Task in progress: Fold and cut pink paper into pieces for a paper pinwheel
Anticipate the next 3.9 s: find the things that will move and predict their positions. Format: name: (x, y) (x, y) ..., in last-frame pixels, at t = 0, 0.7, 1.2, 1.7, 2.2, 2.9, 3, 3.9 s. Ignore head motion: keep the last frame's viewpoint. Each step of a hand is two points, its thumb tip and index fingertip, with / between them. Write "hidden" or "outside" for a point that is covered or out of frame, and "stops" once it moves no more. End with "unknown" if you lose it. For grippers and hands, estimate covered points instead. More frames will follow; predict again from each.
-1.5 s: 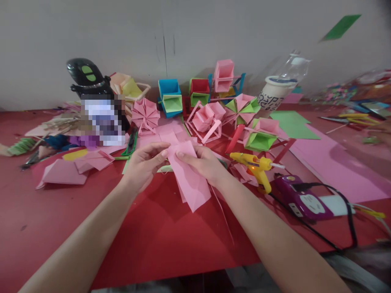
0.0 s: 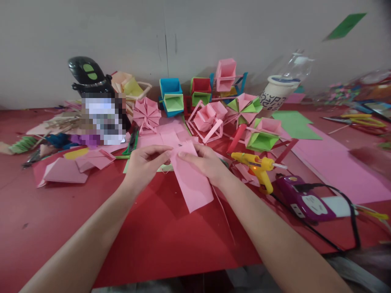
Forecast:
pink paper rectangle: (192, 177) (195, 185) (195, 184) (194, 180) stops

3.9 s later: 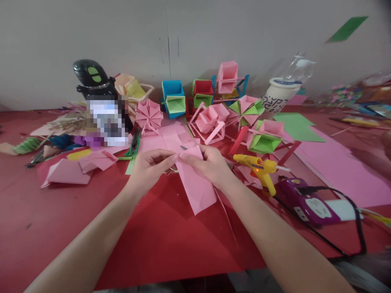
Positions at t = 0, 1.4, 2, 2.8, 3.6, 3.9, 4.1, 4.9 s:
pink paper rectangle: (197, 180) (192, 176) (191, 169) (182, 158) (173, 150) (172, 148) (173, 150) (182, 160)
left hand: (179, 157)/(179, 158) (172, 153)/(171, 156) (168, 151)/(167, 153) (159, 145)/(159, 145) (150, 142)/(149, 142) (149, 141)/(148, 140) (150, 141)/(149, 141) (160, 153)/(159, 149)
right hand: (180, 157)/(185, 160) (188, 149)/(198, 161) (187, 149)/(202, 161) (190, 147)/(204, 161) (194, 149)/(202, 158) (194, 148)/(206, 160) (193, 147)/(196, 153) (195, 150)/(196, 157)

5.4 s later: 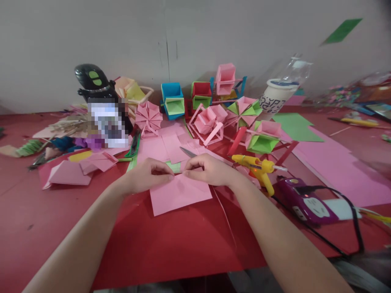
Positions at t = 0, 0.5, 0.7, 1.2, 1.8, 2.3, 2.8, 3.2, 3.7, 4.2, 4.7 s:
pink paper rectangle: (180, 192) (178, 187) (179, 184) (181, 180) (185, 182) (181, 180) (165, 167) (172, 177) (174, 171) (193, 150) (187, 168)
pink paper rectangle: hidden hidden hidden hidden hidden hidden hidden hidden hidden (157, 150) (149, 144)
left hand: (174, 177)/(174, 181) (172, 171)/(168, 176) (167, 169)/(165, 175) (164, 165)/(162, 171) (168, 166)/(169, 172) (172, 165)/(172, 169) (156, 156)/(155, 159) (165, 165)/(169, 164) (159, 164)/(163, 166) (144, 156)/(146, 157) (177, 166)/(175, 174)
right hand: (185, 175)/(188, 180) (186, 170)/(189, 175) (187, 167)/(189, 172) (188, 166)/(192, 170) (188, 169)/(186, 171) (187, 168)/(186, 171) (197, 152)/(195, 155) (184, 164)/(183, 167) (188, 160)/(186, 163) (206, 143)/(205, 146) (200, 141)/(197, 149)

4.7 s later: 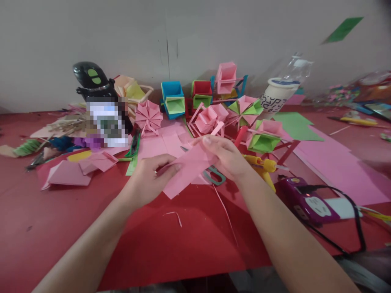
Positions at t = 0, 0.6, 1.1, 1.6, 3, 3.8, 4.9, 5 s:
pink paper rectangle: (188, 168) (183, 172) (184, 177) (177, 174) (177, 171) (178, 175) stops
left hand: (179, 166)/(177, 174) (181, 163)/(178, 164) (181, 163)/(180, 156) (175, 158)/(172, 150) (178, 160)/(177, 150) (178, 159)/(180, 156) (178, 160)/(175, 154) (178, 159)/(175, 153)
right hand: (202, 141)/(198, 149) (184, 156)/(186, 163) (183, 158)/(182, 159) (193, 161)/(173, 153) (178, 164)/(180, 159) (178, 157)/(184, 160) (178, 164)/(180, 157) (179, 164)/(179, 155)

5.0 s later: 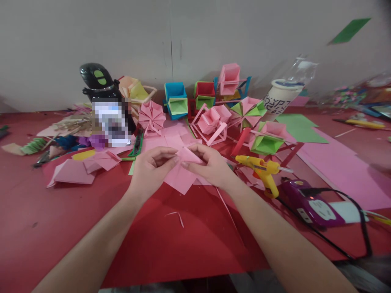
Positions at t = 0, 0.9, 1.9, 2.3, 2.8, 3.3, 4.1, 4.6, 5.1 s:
pink paper rectangle: (183, 173) (184, 171) (189, 180) (185, 167) (186, 162) (180, 153) (185, 161) (184, 163) (183, 166)
left hand: (181, 159)/(178, 153) (176, 164)/(180, 158) (187, 169)/(186, 166) (180, 159)/(177, 152) (178, 161)/(172, 158) (171, 156)/(168, 154) (181, 166)/(180, 164) (181, 169)/(182, 163) (176, 173)/(180, 171)
right hand: (182, 164)/(182, 155) (183, 167)/(183, 154) (187, 157)/(189, 162) (191, 148)/(186, 143) (185, 159)/(188, 149) (179, 179)/(176, 160) (187, 157)/(184, 153) (186, 158)/(181, 155) (184, 161)/(178, 159)

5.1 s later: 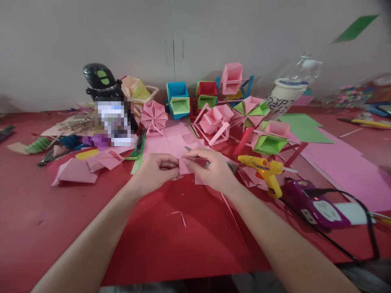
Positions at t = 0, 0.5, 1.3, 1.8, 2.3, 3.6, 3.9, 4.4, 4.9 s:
left hand: (178, 173)/(183, 171) (177, 175)/(184, 173) (183, 163)/(183, 153) (175, 157)/(176, 148) (173, 156)/(175, 147) (179, 157)/(179, 151) (174, 149)/(184, 152) (183, 159)/(185, 154) (183, 158)/(183, 157)
right hand: (186, 161)/(181, 159) (183, 163)/(181, 162) (192, 150)/(193, 149) (191, 154)/(191, 154) (190, 154)/(191, 154) (189, 160)/(186, 150) (187, 156)/(193, 155) (187, 155)/(196, 157) (186, 156)/(195, 159)

